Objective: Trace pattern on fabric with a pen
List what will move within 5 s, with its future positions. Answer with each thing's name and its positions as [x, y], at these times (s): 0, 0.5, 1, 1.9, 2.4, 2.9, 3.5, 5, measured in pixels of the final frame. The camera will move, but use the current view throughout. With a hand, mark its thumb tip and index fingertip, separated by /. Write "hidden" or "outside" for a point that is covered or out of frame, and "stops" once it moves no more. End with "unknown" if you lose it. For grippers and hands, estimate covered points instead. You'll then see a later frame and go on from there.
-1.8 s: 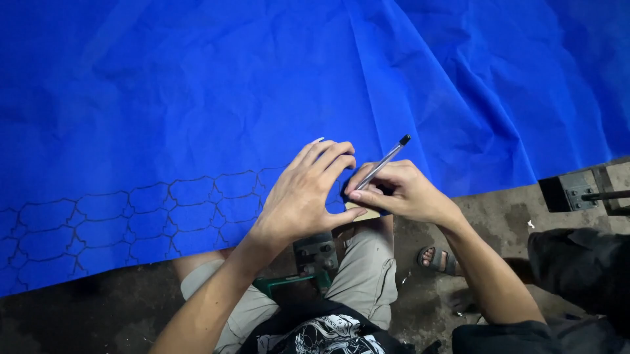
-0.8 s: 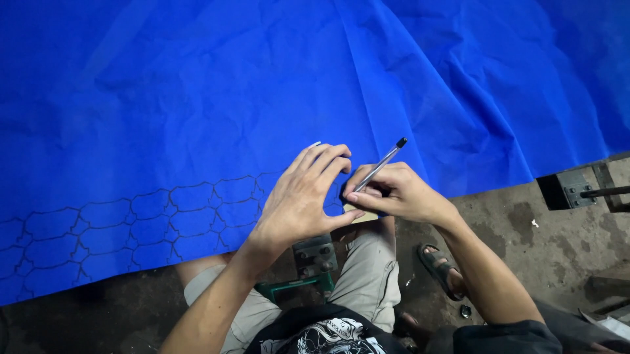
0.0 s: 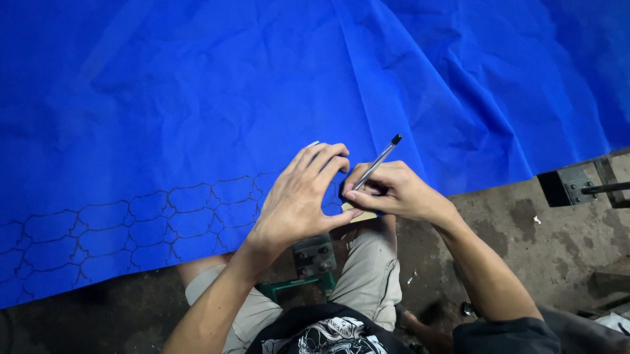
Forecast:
clear ballpoint pen with black end: [375, 165] [376, 164] [377, 163] [379, 161] [427, 170] [423, 161] [421, 164] [399, 188]
small beige cardboard template: [358, 211] [358, 211] [358, 211] [359, 210] [360, 208] [337, 173] stops
left hand: [354, 213]/[347, 173] [354, 213]/[346, 173] [353, 214]/[348, 173] [354, 214]/[347, 173] [355, 211]/[348, 173] [337, 177]/[339, 171] [333, 170]/[342, 172] [337, 175]/[343, 168]
right hand: [347, 195]/[344, 191] [348, 195]/[345, 191] [349, 192]/[347, 188] [350, 189]/[350, 186] [380, 174]/[376, 171] [383, 166]/[381, 155] [375, 170]/[377, 167] [358, 201]/[358, 197]

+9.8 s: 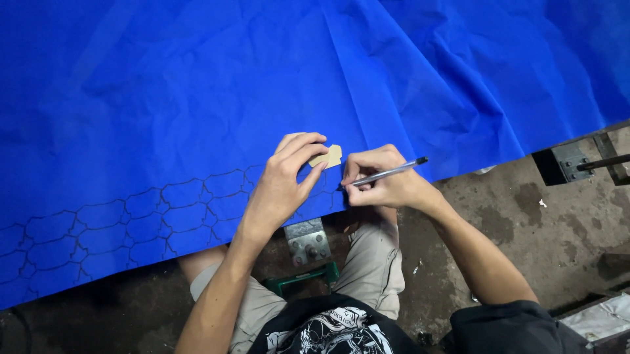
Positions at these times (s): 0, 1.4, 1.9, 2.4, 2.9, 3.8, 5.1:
clear ballpoint pen with black end: [385, 173] [414, 161] stops
right hand: [343, 188]/[349, 186] [374, 181]/[381, 177] [373, 182]/[384, 180] [374, 183]/[385, 180] [371, 184]/[383, 181] stops

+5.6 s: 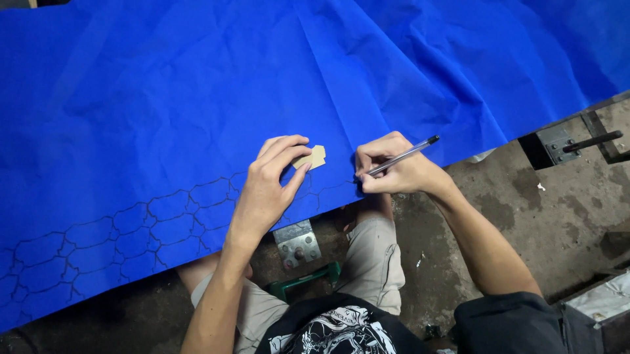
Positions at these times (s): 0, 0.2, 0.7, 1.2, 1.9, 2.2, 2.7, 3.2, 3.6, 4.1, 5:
right hand: [356, 180]/[368, 178] [359, 178]/[370, 174] [350, 178]/[359, 175] [349, 181]/[358, 181] [347, 182]/[358, 183] [347, 181]/[359, 183] [350, 177]/[362, 177] [347, 180]/[361, 181] [346, 178]/[362, 179] [358, 167]/[362, 165] [354, 164]/[356, 154]

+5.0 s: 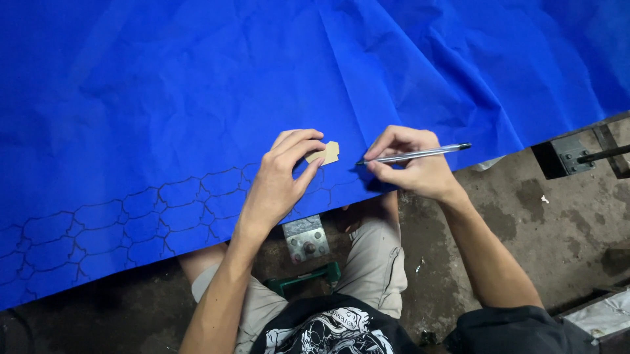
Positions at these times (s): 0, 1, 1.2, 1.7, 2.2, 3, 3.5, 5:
clear ballpoint pen with black end: [414, 154] [386, 174] [384, 173] [381, 175] stops
right hand: [369, 163]/[370, 153] [346, 200]/[350, 193] [346, 200]/[351, 193] [342, 196]/[348, 191] [342, 195]/[344, 190] [339, 196]/[348, 194] stops

